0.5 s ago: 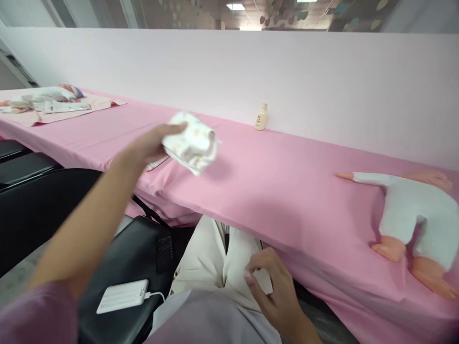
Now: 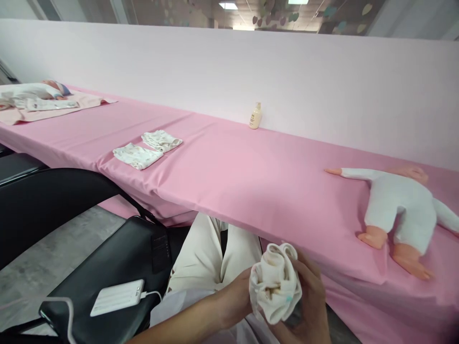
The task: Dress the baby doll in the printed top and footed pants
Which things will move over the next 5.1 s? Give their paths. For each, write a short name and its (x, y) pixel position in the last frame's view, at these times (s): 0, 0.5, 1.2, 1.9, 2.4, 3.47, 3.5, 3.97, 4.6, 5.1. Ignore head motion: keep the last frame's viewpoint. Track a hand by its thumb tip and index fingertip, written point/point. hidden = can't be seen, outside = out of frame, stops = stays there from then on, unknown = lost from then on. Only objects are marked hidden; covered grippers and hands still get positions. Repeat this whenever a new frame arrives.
white printed baby top: (275, 283) (234, 286) (234, 283) (250, 289) (262, 285) (257, 175) stops
right hand: (267, 298)/(289, 257) (241, 271)/(246, 258) (250, 279)/(256, 288) (253, 333)/(256, 275) (267, 290)/(265, 263) (278, 153)/(284, 150) (276, 154)/(281, 152) (259, 166)/(262, 166) (246, 160)/(248, 160) (304, 151)/(307, 152)

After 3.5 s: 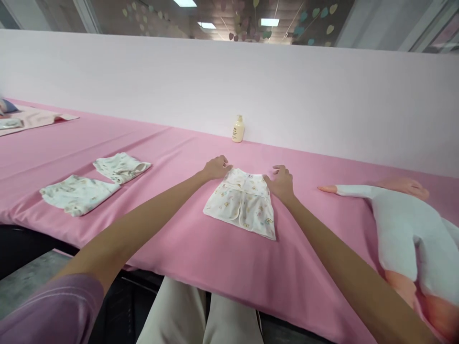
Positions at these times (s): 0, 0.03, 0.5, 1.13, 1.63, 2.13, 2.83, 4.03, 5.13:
white printed baby top: (242, 203) (243, 202) (241, 205) (240, 204) (242, 201) (242, 202) (246, 183) (247, 178) (248, 177)
left hand: (233, 167)/(228, 164) (234, 168)/(229, 166) (236, 182)/(229, 175) (192, 162)/(190, 161) (191, 166)/(189, 164) (195, 160)/(191, 163) (204, 151)/(201, 148) (227, 181)/(225, 182) (198, 173)/(194, 171)
right hand: (265, 175)/(271, 171) (262, 176)/(268, 173) (244, 192)/(247, 191) (227, 185)/(230, 185) (294, 172)/(297, 172) unknown

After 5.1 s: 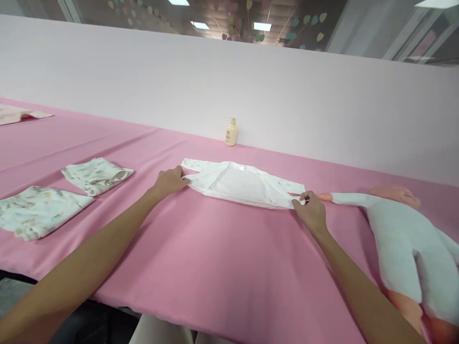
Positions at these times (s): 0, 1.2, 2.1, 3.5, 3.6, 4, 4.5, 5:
left hand: (187, 181)/(183, 178) (224, 164)/(222, 164) (220, 162)/(218, 158) (233, 172)/(229, 162) (233, 172)/(230, 162) (233, 172)/(230, 162) (234, 189)/(232, 175) (225, 203)/(226, 186)
right hand: (294, 201)/(300, 200) (265, 174)/(268, 173) (268, 173)/(269, 173) (254, 176)/(254, 167) (253, 176)/(253, 168) (250, 177)/(255, 169) (251, 199)/(252, 182) (263, 224)/(261, 203)

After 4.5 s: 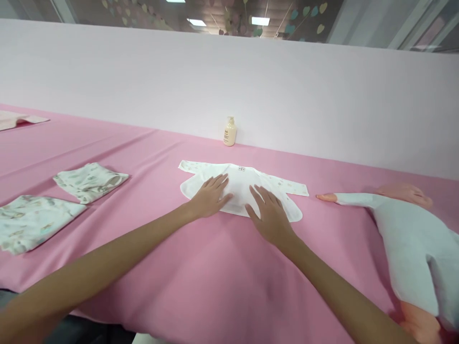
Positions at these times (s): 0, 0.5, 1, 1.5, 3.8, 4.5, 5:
baby doll with white cloth body: (415, 236) (415, 236) (415, 236) (415, 236) (334, 206) (246, 182) (250, 184)
left hand: (231, 193)/(229, 178) (222, 208)/(224, 189) (217, 212)/(217, 195) (217, 216)/(212, 206) (285, 170)/(277, 165) (212, 165)/(208, 164) (216, 167)/(211, 160)
right hand: (249, 203)/(250, 185) (263, 229)/(260, 207) (270, 229)/(265, 209) (269, 229)/(266, 209) (392, 201)/(390, 199) (274, 172)/(278, 169) (273, 175)/(275, 164)

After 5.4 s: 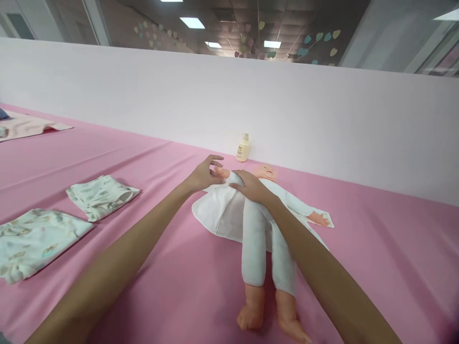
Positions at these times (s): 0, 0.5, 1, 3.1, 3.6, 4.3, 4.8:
left hand: (225, 180)/(223, 159) (240, 195)/(231, 192) (229, 181)/(226, 185) (221, 177)/(216, 178) (223, 177)/(217, 178) (224, 176)/(221, 177) (230, 181)/(226, 178)
right hand: (229, 184)/(228, 173) (246, 177)/(243, 168) (240, 182)/(234, 171) (222, 186)/(233, 189) (224, 182)/(235, 187) (234, 181)/(232, 178) (295, 207)/(295, 191)

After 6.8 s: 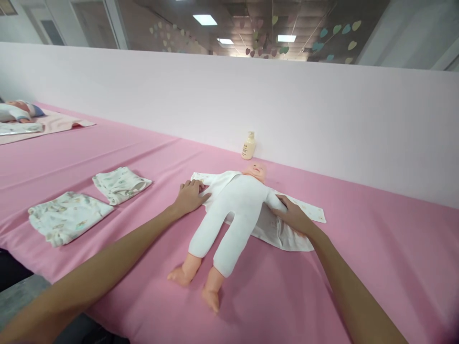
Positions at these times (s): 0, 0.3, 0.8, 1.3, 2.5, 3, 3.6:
left hand: (210, 193)/(203, 190) (204, 187)/(198, 191) (201, 184)/(202, 181) (285, 195)/(289, 185) (286, 202)/(280, 194) (281, 205)/(279, 203) (274, 196)/(275, 184)
right hand: (271, 206)/(272, 195) (272, 204)/(273, 194) (284, 215)/(282, 197) (299, 186)/(301, 175) (294, 203)/(295, 207) (290, 204)/(294, 207) (284, 204)/(285, 206)

